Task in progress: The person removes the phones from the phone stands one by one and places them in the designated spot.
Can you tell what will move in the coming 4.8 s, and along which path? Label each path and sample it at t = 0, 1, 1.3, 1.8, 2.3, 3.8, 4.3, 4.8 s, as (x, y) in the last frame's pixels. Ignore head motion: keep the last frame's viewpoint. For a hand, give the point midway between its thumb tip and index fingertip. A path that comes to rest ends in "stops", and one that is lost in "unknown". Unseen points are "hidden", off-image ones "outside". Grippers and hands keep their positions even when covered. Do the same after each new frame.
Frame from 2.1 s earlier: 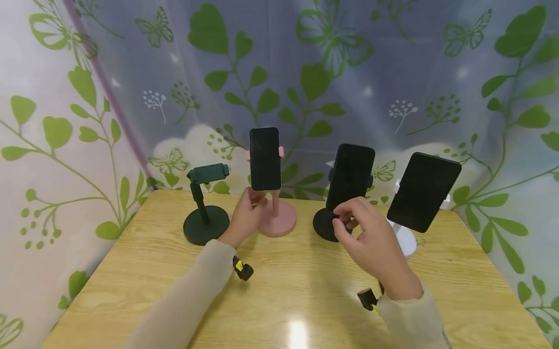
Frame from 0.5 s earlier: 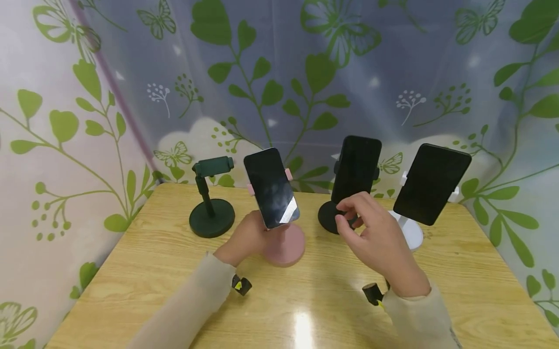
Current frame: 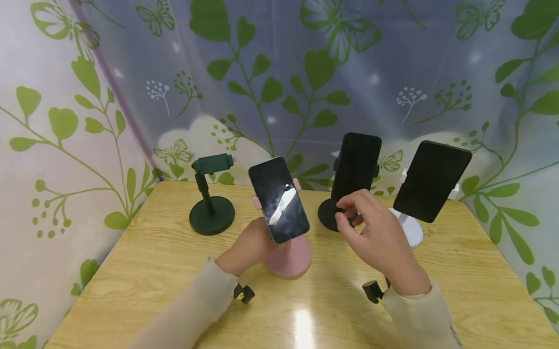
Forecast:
pink phone stand: (287, 249) (311, 272) (319, 281) (330, 287) stops
smartphone with pale silver edge: (279, 200) (307, 218) (318, 225) (330, 231) (337, 232) (334, 232) stops
right hand: (335, 210) (338, 211) (339, 210) (346, 211) (353, 212) (351, 212) stops

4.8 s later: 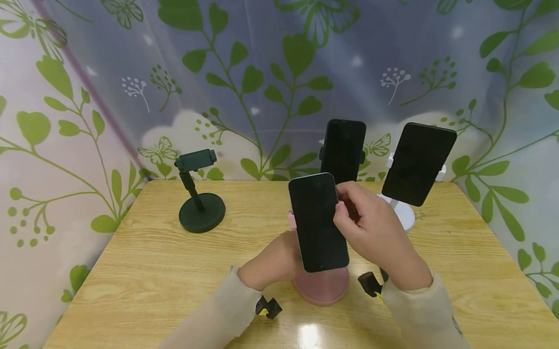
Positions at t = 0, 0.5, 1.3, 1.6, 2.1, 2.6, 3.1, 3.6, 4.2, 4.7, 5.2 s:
pink phone stand: (321, 278) (321, 278) (316, 266) (315, 262) (313, 258) (311, 256) (309, 258) stops
smartphone with pale silver edge: (318, 222) (318, 221) (314, 216) (311, 208) stops
right hand: (333, 202) (332, 201) (326, 195) (323, 192) (322, 191) (319, 190) (320, 180) (298, 165) (281, 180) (285, 182) (286, 181)

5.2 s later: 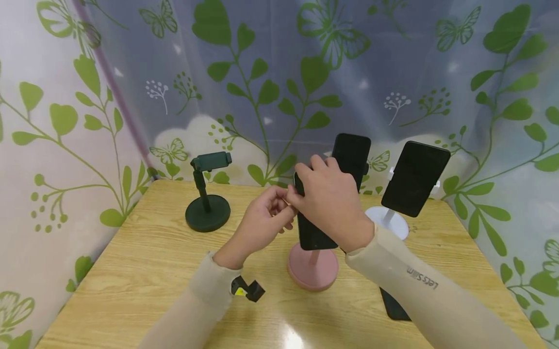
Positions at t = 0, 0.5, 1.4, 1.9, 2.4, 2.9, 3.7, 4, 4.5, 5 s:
smartphone with pale silver edge: (316, 209) (318, 210) (319, 212) (319, 213) (320, 213) (320, 213) (320, 214) (322, 216) stops

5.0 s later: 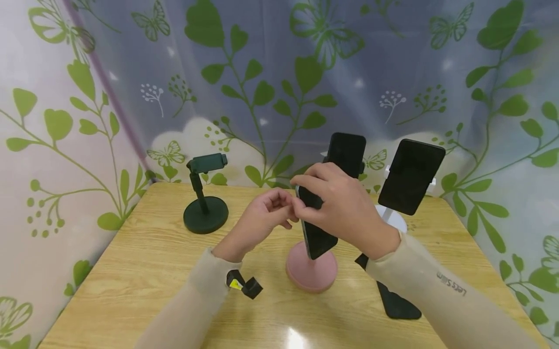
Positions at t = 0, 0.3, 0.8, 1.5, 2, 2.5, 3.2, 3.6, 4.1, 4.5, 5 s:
pink phone stand: (312, 263) (312, 263) (316, 243) stops
smartphone with pale silver edge: (318, 219) (318, 220) (344, 230) (430, 260) (444, 280) (443, 283) (431, 286) (429, 283) (428, 286) (427, 286) (423, 287)
right hand: (293, 192) (295, 193) (326, 196) (410, 221) (421, 242) (418, 246) (401, 252) stops

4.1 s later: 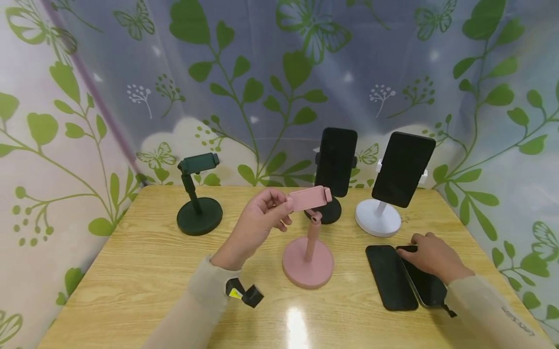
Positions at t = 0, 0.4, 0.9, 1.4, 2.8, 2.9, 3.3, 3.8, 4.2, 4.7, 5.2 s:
pink phone stand: (313, 238) (313, 238) (313, 238) (312, 238) (308, 233) (304, 229) (287, 211) (271, 193) (264, 184) (266, 179) (266, 179)
left hand: (290, 203) (290, 203) (291, 203) (286, 203) (311, 226) (307, 222) (291, 204) (273, 187) (266, 178) (272, 187) (306, 175)
right hand: (398, 246) (398, 246) (395, 246) (393, 238) (338, 197) (338, 198) (338, 198) (340, 197) (344, 196) stops

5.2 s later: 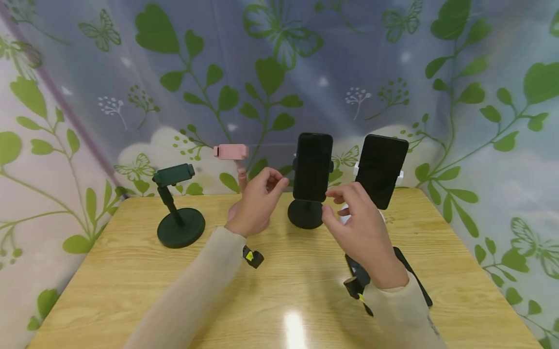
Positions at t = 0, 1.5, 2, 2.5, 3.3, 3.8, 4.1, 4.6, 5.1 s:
black phone stand: (307, 207) (306, 209) (304, 220) (298, 234) (281, 259) (269, 272) (266, 274) (263, 274) (261, 275)
black smartphone: (313, 168) (310, 170) (310, 181) (305, 189) (287, 212) (275, 225) (271, 226) stops
left hand: (284, 181) (294, 171) (292, 182) (287, 190) (268, 214) (253, 223) (251, 228) stops
right hand: (323, 200) (323, 201) (321, 202) (319, 203) (318, 206) (314, 209) (310, 212) (298, 220) (291, 224)

